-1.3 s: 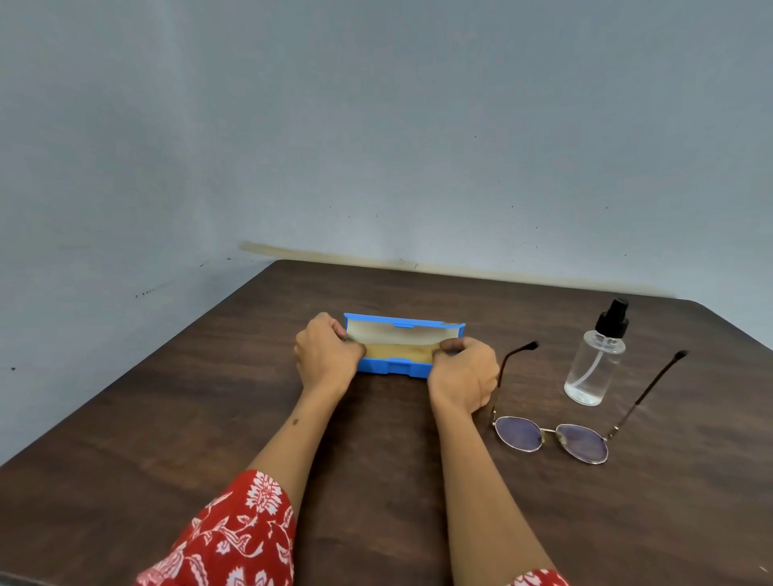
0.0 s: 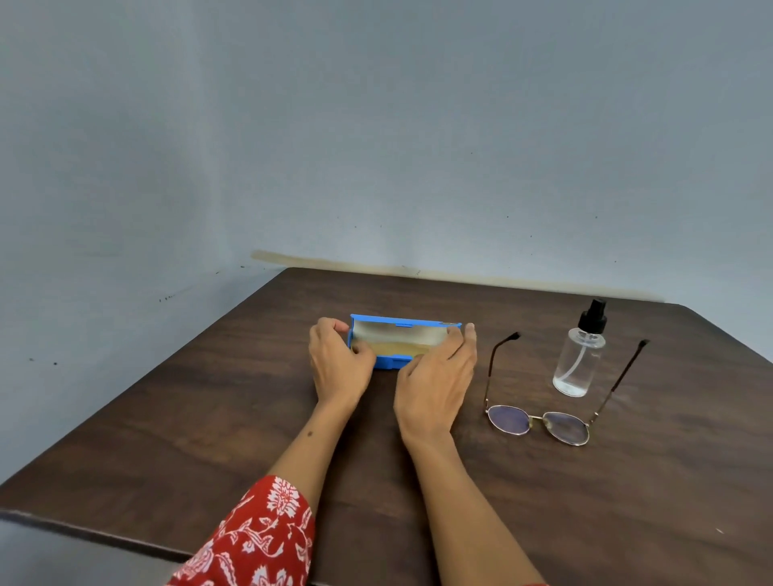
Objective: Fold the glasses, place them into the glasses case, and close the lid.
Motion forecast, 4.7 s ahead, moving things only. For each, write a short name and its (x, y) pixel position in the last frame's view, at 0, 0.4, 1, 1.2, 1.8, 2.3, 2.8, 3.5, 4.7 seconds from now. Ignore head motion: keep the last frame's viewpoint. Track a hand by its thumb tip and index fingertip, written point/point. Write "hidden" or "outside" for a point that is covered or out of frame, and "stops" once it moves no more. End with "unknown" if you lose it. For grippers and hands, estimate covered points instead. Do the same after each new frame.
metal-framed glasses: (537, 419) (537, 419) (536, 416) (520, 410) (498, 399) (496, 401) (495, 403) (495, 404) (443, 363)
left hand: (357, 344)/(347, 330) (428, 346)/(410, 331) (493, 399)/(482, 380) (475, 390)/(475, 383) (451, 379)/(462, 362) (458, 384)/(471, 368) (455, 390)/(468, 376) (450, 395)/(456, 380) (395, 366)/(395, 358)
right hand: (426, 365)/(448, 335) (449, 337)/(478, 293) (612, 389)/(602, 391) (590, 381)/(583, 390) (558, 386)/(543, 380) (566, 404)/(539, 374) (545, 391)/(523, 374) (549, 407)/(518, 392) (489, 384)/(484, 375)

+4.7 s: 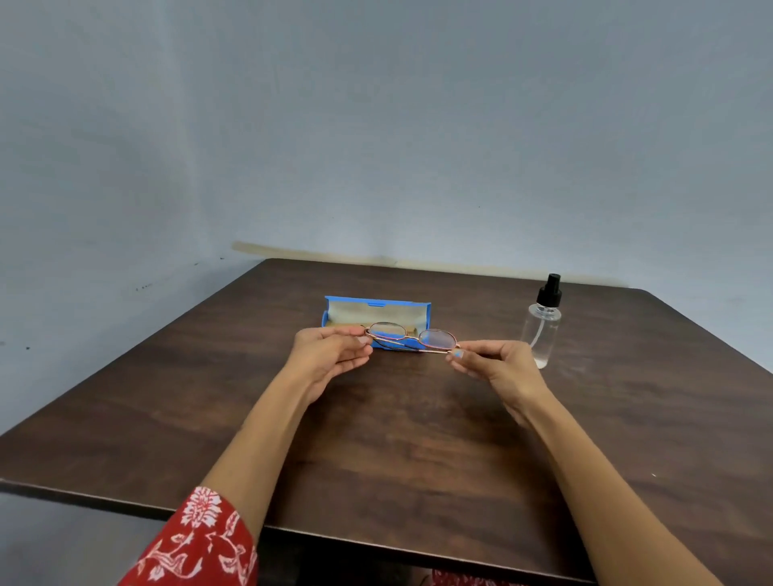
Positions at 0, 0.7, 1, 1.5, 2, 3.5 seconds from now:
metal-framed glasses: (412, 337) (375, 319) (381, 326) (382, 327) (382, 328) hidden
blue glasses case: (376, 321) (376, 321) (376, 321) (376, 321) (383, 322) (435, 337)
left hand: (366, 341)/(366, 333) (338, 314)/(336, 312) (342, 318)/(341, 316) (339, 319)/(340, 313) (334, 290)/(319, 289) (414, 329)/(392, 310)
right hand: (454, 355)/(450, 347) (417, 322)/(418, 318) (426, 323)/(426, 320) (426, 327)/(423, 328) (433, 303)/(451, 301) (460, 332)/(486, 315)

